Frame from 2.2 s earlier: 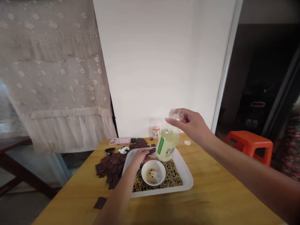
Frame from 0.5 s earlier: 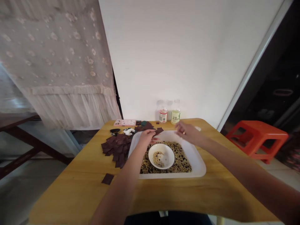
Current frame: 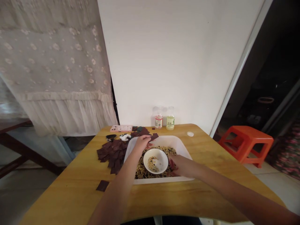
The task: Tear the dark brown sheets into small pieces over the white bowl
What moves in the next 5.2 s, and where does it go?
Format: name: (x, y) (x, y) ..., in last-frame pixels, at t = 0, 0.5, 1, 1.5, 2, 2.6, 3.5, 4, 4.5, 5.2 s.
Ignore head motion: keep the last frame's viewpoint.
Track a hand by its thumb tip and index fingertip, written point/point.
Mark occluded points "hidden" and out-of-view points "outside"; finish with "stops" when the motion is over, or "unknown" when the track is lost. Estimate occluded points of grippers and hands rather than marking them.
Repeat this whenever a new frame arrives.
right hand: (175, 175)/(173, 167) (182, 171)/(175, 170) (161, 141)/(158, 140) (157, 140)/(156, 140) (159, 135)/(162, 135) (158, 139)/(158, 138) (157, 138)/(159, 135) (157, 138)/(158, 133) (157, 137)/(158, 132) (158, 137)/(161, 136)

